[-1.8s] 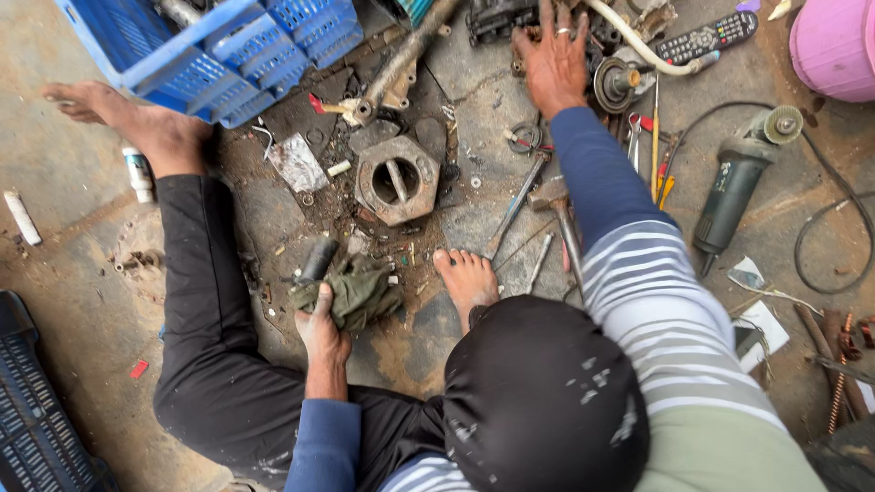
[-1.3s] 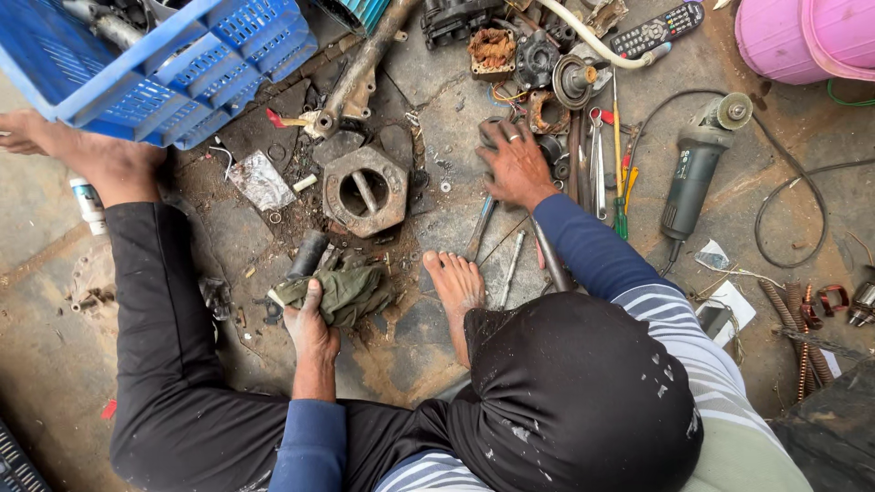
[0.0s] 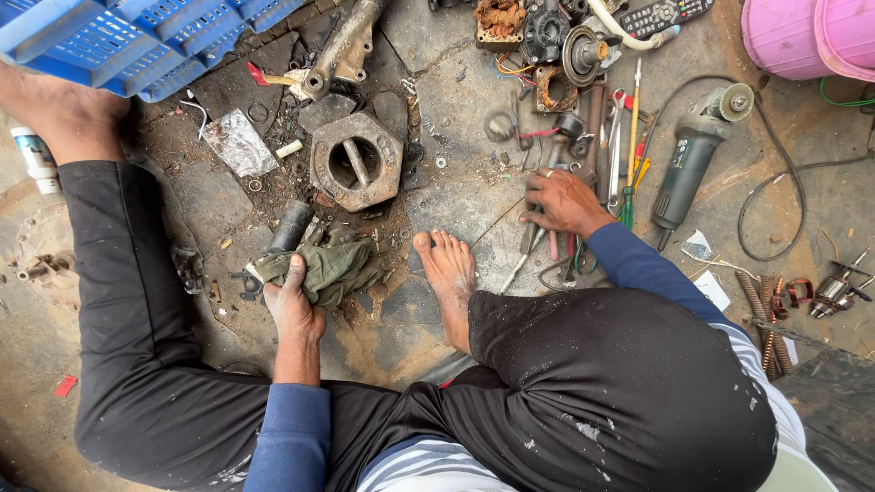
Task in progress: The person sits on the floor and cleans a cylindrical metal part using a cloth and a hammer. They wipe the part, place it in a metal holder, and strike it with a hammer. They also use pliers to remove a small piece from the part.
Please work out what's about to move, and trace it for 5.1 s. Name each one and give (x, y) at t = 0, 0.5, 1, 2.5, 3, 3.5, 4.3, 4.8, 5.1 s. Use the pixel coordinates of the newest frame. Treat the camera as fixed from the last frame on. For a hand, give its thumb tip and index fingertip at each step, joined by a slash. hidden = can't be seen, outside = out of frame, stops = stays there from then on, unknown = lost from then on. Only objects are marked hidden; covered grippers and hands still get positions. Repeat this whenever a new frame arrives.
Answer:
hexagonal iron weight: (355, 163) (355, 163) (355, 163) (450, 168) (472, 167) (476, 157) (469, 160) (475, 147) (481, 144)
dark cylindrical metal part: (291, 228) (290, 226) (282, 234) (299, 237) (309, 228) (413, 188) (321, 229) (315, 233) (315, 234)
olive green cloth: (336, 269) (336, 268) (340, 263) (351, 271) (357, 265) (424, 243) (355, 280) stops
rusty sledge hammer: (584, 184) (583, 196) (583, 205) stops
long steel chisel: (536, 212) (547, 180) stops
dark metal ring: (499, 126) (507, 142) (531, 163) stops
left hand: (298, 257)/(288, 249) (297, 258)/(288, 250) (291, 260)/(288, 253) (306, 269)/(302, 257) (312, 257)/(308, 244) (393, 212)/(403, 211) (311, 261)/(325, 259) (306, 265)/(312, 265) (310, 267)/(318, 261)
right hand: (524, 222)/(533, 204) (504, 183)/(492, 160) (470, 192)/(464, 164) (425, 159)/(436, 161) (440, 159)/(464, 154) (472, 169)/(473, 135) (428, 199)/(460, 138) (430, 180)/(460, 124) (432, 178)/(464, 123)

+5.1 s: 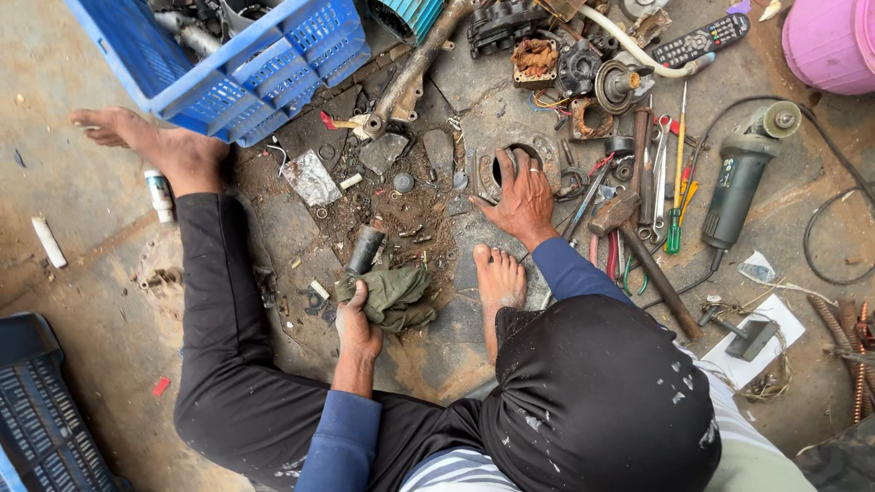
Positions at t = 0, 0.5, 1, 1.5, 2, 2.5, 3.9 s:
dark cylindrical metal part: (365, 251) (371, 250) (365, 247) (368, 245) (374, 249) (369, 248) (423, 342)
olive green cloth: (398, 297) (399, 291) (396, 290) (397, 286) (402, 289) (402, 290) (388, 342)
left hand: (360, 281)/(368, 276) (367, 280)/(373, 273) (363, 276)/(371, 273) (362, 273)/(367, 276) (368, 275)/(373, 276) (363, 276)/(370, 274) (397, 275)/(374, 233)
right hand: (472, 199)/(501, 147) (447, 157)/(435, 141) (442, 151)/(437, 122) (488, 198)/(521, 166) (480, 196)/(521, 151) (476, 205)/(521, 147) (477, 208)/(518, 154)

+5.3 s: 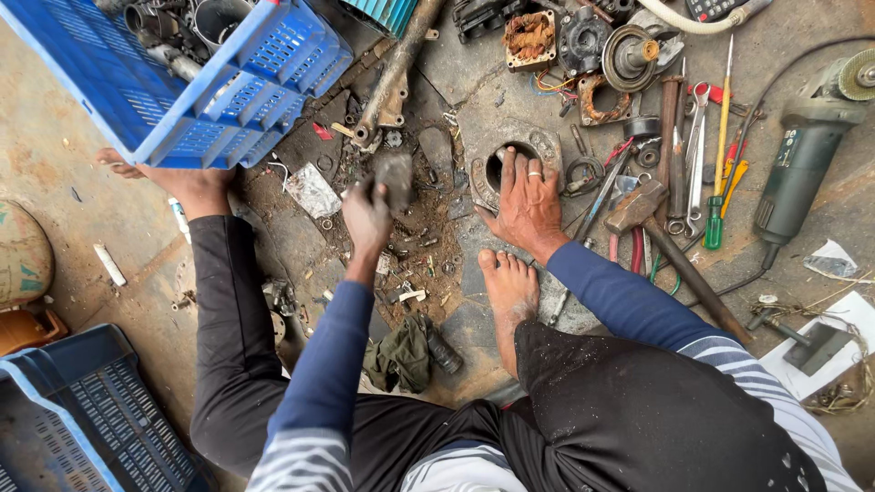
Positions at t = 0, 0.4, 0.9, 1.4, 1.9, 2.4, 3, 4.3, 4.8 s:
flat grey metal fragment: (394, 178) (432, 201) (434, 198) (451, 182) stops
left hand: (379, 188)/(373, 179) (424, 203)/(416, 201) (431, 191)/(411, 201) (438, 177)/(410, 146) (421, 150)/(423, 129) (430, 127)/(426, 121) (436, 132)/(448, 113) (446, 158)/(440, 122) (450, 167)/(434, 124)

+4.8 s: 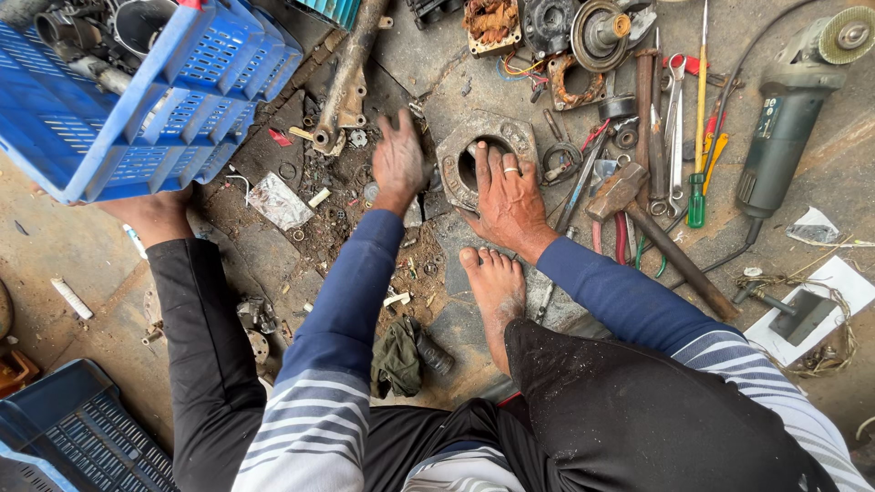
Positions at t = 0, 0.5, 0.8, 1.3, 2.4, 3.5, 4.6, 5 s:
hexagonal iron weight: (487, 164) (487, 164) (487, 164) (487, 164) (487, 164) (487, 164) (488, 173) (464, 175)
flat grey metal fragment: (413, 212) (413, 212) (413, 212) (413, 212) (374, 286) (398, 188) (416, 202) hidden
left hand: (421, 163)/(399, 120) (421, 178)/(396, 128) (406, 201)/(412, 143) (410, 226)/(408, 145) (401, 262)/(408, 230) (420, 177)/(406, 141) (426, 205)/(421, 147) (406, 211)/(393, 149)
right hand: (462, 212)/(483, 140) (462, 211)/(485, 142) (464, 214)/(486, 143) (463, 210)/(488, 143) (463, 208)/(488, 139) (463, 207)/(489, 139) (464, 227)/(484, 156) (440, 223)/(462, 154)

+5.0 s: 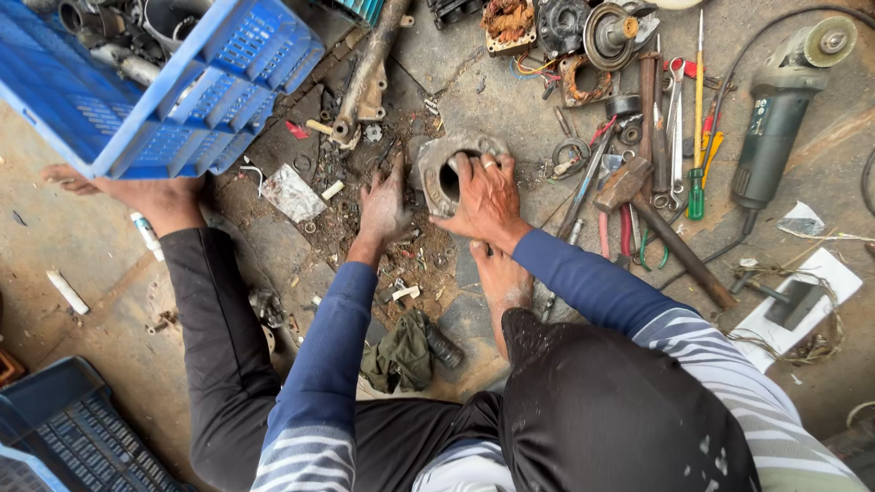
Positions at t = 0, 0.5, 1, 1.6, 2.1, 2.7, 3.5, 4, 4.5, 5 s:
dark cylindrical metal part: (443, 347) (443, 347) (432, 367) (426, 325) (440, 246) (422, 232) (427, 233) (419, 237) (421, 238) (432, 241)
olive green cloth: (399, 354) (399, 354) (407, 383) (404, 349) (448, 292) (452, 284) (442, 288) (441, 291) (448, 286) (453, 291)
rusty sledge hammer: (637, 201) (637, 201) (637, 201) (637, 201) (637, 201) (637, 201) (635, 224) (628, 204) (474, 228) (516, 195)
left hand: (402, 213)/(392, 153) (399, 228)/(370, 188) (409, 354)/(425, 324) (407, 326)/(395, 303) (439, 284)/(418, 244) (422, 251)/(420, 239) (420, 247)/(423, 238) (415, 250)/(422, 245) (417, 250)/(418, 247) (427, 250)/(427, 244)
right hand: (435, 222)/(458, 158) (432, 220)/(460, 154) (453, 310)/(440, 279) (453, 286)/(453, 266) (457, 238)/(469, 213) (434, 227)/(438, 195) (631, 258)/(667, 235) (650, 240)/(679, 231) (500, 264)/(505, 262) (509, 286)/(521, 228)

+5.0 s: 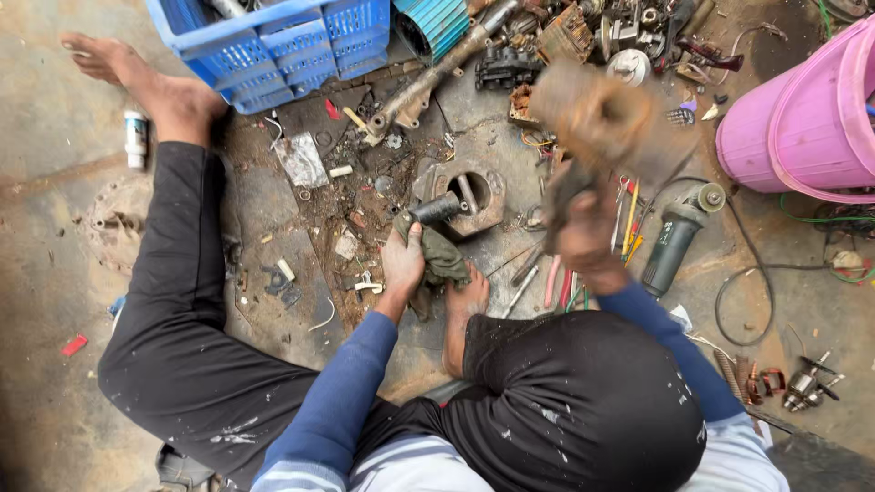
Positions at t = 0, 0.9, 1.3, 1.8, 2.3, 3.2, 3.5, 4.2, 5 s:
dark cylindrical metal part: (436, 209) (441, 206) (444, 216) (428, 215) (436, 220) (422, 217) (423, 218) (429, 206) (424, 184)
olive green cloth: (440, 257) (444, 251) (443, 261) (437, 255) (440, 249) (423, 244) (425, 245) (413, 239) (422, 215)
rusty sledge hammer: (591, 144) (548, 146) (494, 216) (475, 215) (491, 195) (487, 188) (489, 227) (458, 250) (469, 177)
left hand: (417, 222)/(410, 224) (419, 225)/(409, 225) (424, 226)/(411, 226) (411, 231)/(410, 232) (405, 218)/(401, 241) (381, 214)/(386, 226) (383, 211)/(388, 228) (395, 188)/(391, 214) (388, 169)/(387, 180)
right hand: (565, 205)/(567, 182) (568, 217)/(565, 221) (510, 236)/(522, 244) (497, 242)/(495, 226) (512, 230)/(513, 231) (518, 226)/(525, 235) (502, 243)/(502, 235) (480, 273)/(487, 271) (489, 214)/(500, 208)

